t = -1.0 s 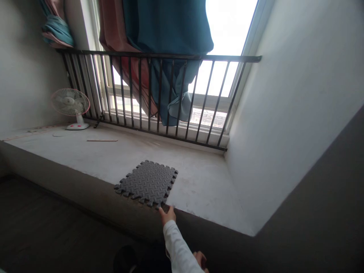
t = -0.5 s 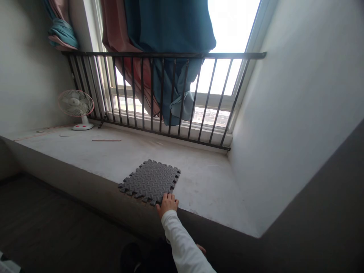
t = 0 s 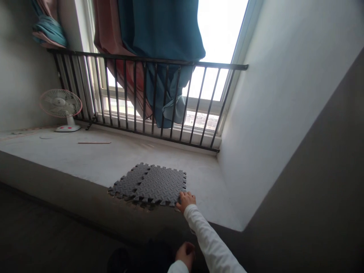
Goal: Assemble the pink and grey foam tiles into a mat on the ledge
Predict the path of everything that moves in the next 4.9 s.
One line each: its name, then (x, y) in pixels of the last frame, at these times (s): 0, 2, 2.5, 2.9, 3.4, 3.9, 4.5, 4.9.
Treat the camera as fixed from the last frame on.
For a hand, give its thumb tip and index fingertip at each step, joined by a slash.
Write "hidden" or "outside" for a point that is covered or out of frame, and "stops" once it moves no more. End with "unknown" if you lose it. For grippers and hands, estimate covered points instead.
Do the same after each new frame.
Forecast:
grey foam tile: (162, 186) (205, 201) (206, 201) (206, 201) (213, 200) (224, 196) (223, 196) (219, 197)
grey foam tile: (129, 184) (129, 184) (142, 185) (142, 184) (179, 196) (192, 200) (189, 200) (185, 199)
right hand: (178, 204)/(180, 196) (219, 219)/(219, 207) (220, 220)/(218, 206) (221, 220)/(217, 208) (220, 220)/(218, 207) (220, 205)/(219, 206) (221, 219)/(220, 206) (220, 220)/(220, 205)

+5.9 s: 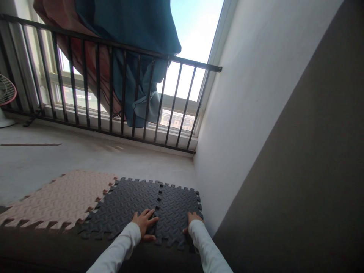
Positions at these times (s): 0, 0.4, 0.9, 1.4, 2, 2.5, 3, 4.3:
grey foam tile: (126, 207) (121, 206) (120, 206) stops
left hand: (154, 241)/(158, 219) (145, 242)/(152, 220) (148, 238)/(151, 222) (144, 229)/(150, 221) (142, 230)/(148, 222) (141, 227)/(147, 219) (140, 229)/(147, 220) (142, 217)/(148, 210)

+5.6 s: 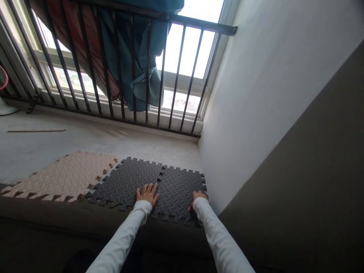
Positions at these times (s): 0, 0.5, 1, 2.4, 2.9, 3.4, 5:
pink foam tile: (65, 176) (65, 176) (65, 176) (65, 176) (69, 175) (66, 170) (178, 165)
left hand: (157, 194)/(156, 185) (161, 192)/(160, 186) (164, 186)/(163, 180) (127, 174)/(124, 167) (74, 200)/(70, 204) (84, 181)/(79, 184) (147, 202)/(137, 188)

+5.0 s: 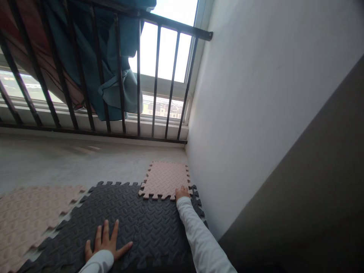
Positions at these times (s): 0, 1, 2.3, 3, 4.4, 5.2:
pink foam tile: (166, 180) (170, 169) stops
left hand: (130, 240)/(116, 223) (130, 241)/(116, 224) (131, 240)/(117, 222) (131, 240)/(117, 223) (132, 240)/(118, 222) (58, 246)/(40, 242)
right hand: (179, 193)/(176, 191) (183, 181)/(181, 181) (181, 188)/(189, 183) (168, 188)/(172, 183) (138, 195)/(144, 186) (182, 236)/(179, 219)

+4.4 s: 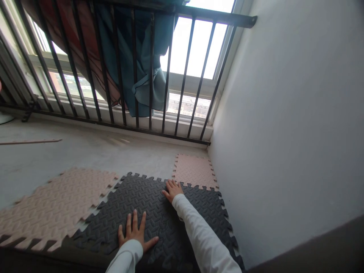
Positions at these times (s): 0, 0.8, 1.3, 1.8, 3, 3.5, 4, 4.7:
pink foam tile: (60, 205) (60, 205) (53, 203) (86, 176) (156, 163) stops
left hand: (156, 234)/(144, 213) (99, 223)/(87, 216) (61, 229)/(61, 233) (104, 173)/(99, 173) (171, 179)/(169, 179) (171, 180)/(171, 178) (171, 179)/(173, 179) (162, 186)/(161, 178)
right hand: (162, 190)/(166, 182) (205, 244)/(202, 224) (206, 226)/(205, 228) (208, 225)/(209, 198) (205, 231)/(206, 201) stops

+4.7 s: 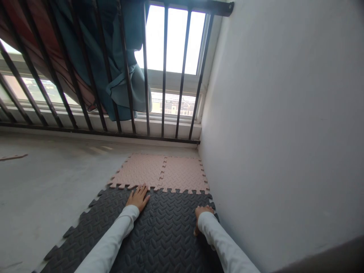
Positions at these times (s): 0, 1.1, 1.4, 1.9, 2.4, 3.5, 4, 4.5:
left hand: (148, 196)/(147, 187) (146, 193)/(144, 185) (137, 192)/(133, 185) (128, 192)/(124, 185) (125, 190)/(117, 184) (124, 194)/(119, 187) (132, 214)/(120, 200) (131, 215)/(121, 200)
right hand: (197, 241)/(197, 209) (198, 242)/(197, 209) (198, 241)/(198, 209) (198, 240)/(198, 209) (197, 241)/(198, 208) (198, 240)/(199, 208) (174, 205)/(177, 196) (152, 186)/(160, 177)

